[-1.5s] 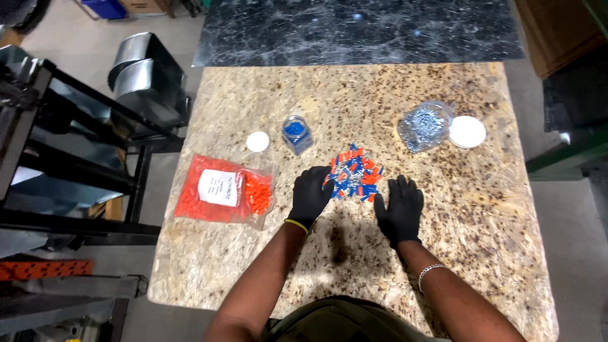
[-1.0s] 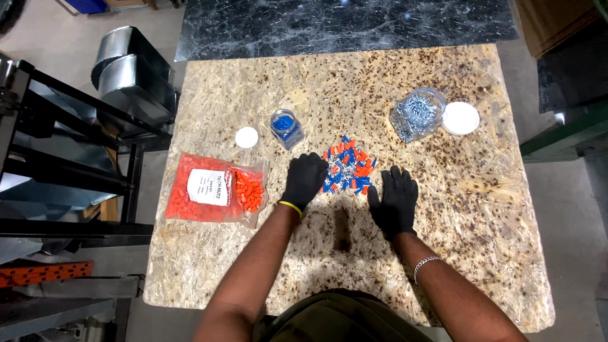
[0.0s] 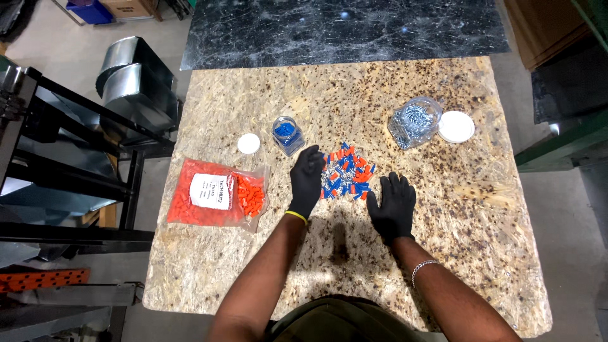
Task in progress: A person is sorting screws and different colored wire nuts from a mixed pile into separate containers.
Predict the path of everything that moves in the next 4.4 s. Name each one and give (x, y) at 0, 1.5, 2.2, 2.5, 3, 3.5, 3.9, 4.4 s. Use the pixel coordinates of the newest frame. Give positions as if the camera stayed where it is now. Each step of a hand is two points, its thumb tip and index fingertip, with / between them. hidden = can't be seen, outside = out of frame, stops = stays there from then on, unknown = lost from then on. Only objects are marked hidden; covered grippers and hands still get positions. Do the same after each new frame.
mixed pile of blue and orange pieces and screws: (345, 173) (345, 173) (345, 165) (345, 165) (353, 164) (351, 162) (346, 173) (346, 173)
few blue plastic pieces: hidden hidden hidden hidden hidden hidden (332, 160) (281, 119)
left hand: (321, 161)/(316, 146) (297, 99)/(296, 102) (362, 194)/(366, 189) (362, 187)/(368, 184) (358, 169)/(359, 175) (357, 179)/(359, 177) (337, 160)/(332, 158) (283, 120)/(281, 115)

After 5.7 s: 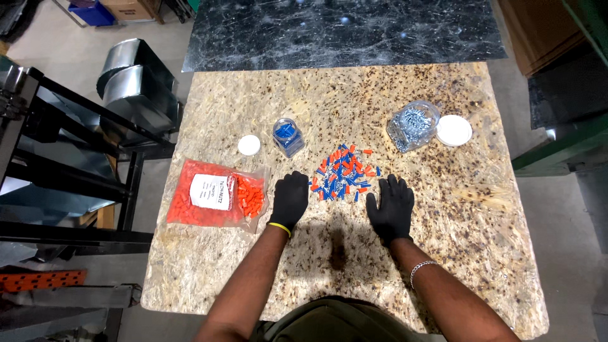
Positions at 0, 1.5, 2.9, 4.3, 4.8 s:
left hand: (306, 186)/(305, 184) (295, 133)/(295, 124) (346, 171)/(354, 165) (414, 116)/(412, 102) (351, 139)/(352, 135)

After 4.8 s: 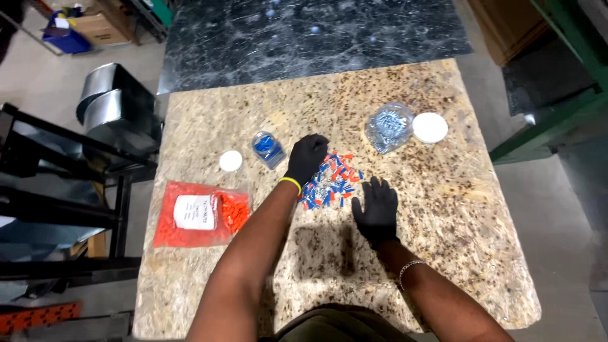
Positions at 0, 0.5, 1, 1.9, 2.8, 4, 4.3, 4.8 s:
left hand: (327, 145)/(328, 141) (320, 174)/(321, 161) (316, 174)/(320, 172) (311, 161)/(311, 158) (358, 117)/(359, 111) (321, 195)/(323, 185) (324, 193)/(322, 187) (320, 188)/(318, 188)

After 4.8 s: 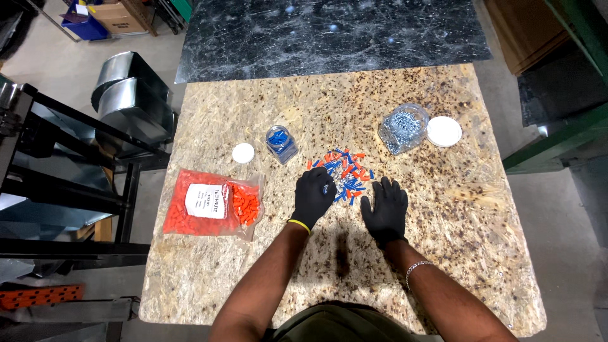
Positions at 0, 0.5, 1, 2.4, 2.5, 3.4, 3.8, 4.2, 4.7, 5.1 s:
pinch of silver screws: (326, 188) (310, 179) (324, 166) hidden hidden hidden hidden hidden hidden hidden
pinch of silver screws: hidden hidden hidden hidden hidden hidden hidden (314, 176) (326, 168) (385, 131)
left hand: (332, 184)/(329, 184) (321, 170)/(320, 175) (328, 164)/(324, 165) (333, 154)/(334, 151) (334, 163)/(334, 161) (337, 172)/(333, 169) (330, 166)/(327, 165) (319, 169)/(321, 164) (329, 168)/(320, 149) (388, 134)/(388, 114)

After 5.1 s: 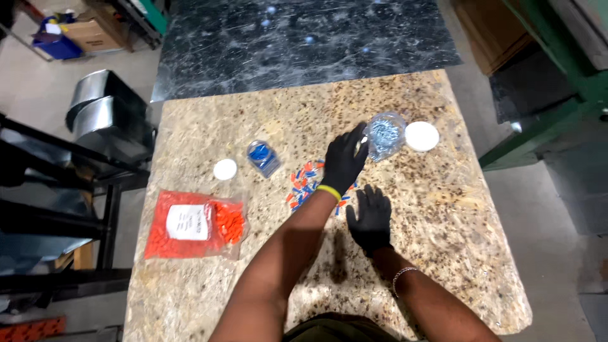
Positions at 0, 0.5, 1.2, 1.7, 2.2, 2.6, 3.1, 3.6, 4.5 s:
left hand: (364, 143)/(363, 123) (329, 134)/(329, 124) (295, 182)/(295, 177) (301, 190)/(298, 179) (302, 192)/(299, 187) (304, 190)/(302, 189) (311, 190)/(310, 189) (304, 188)/(303, 181) (382, 125)/(384, 121)

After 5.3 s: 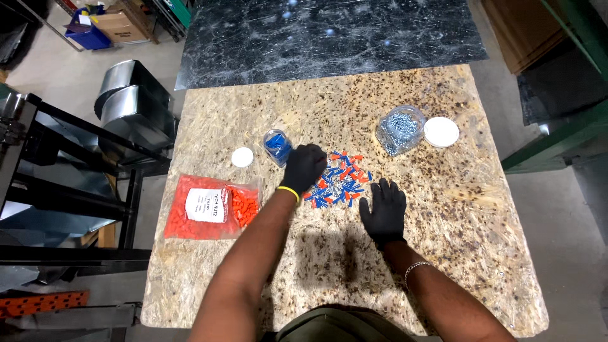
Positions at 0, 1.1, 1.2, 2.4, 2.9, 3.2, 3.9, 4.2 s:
pinch of silver screws: hidden hidden (322, 169) (349, 143) hidden hidden hidden hidden
left hand: (326, 161)/(327, 157) (330, 167)/(329, 164) (330, 166)/(328, 164) (355, 145)/(354, 141) (387, 111)/(384, 104) (328, 132)/(329, 133) (315, 190)/(316, 182) (328, 204)/(325, 195)

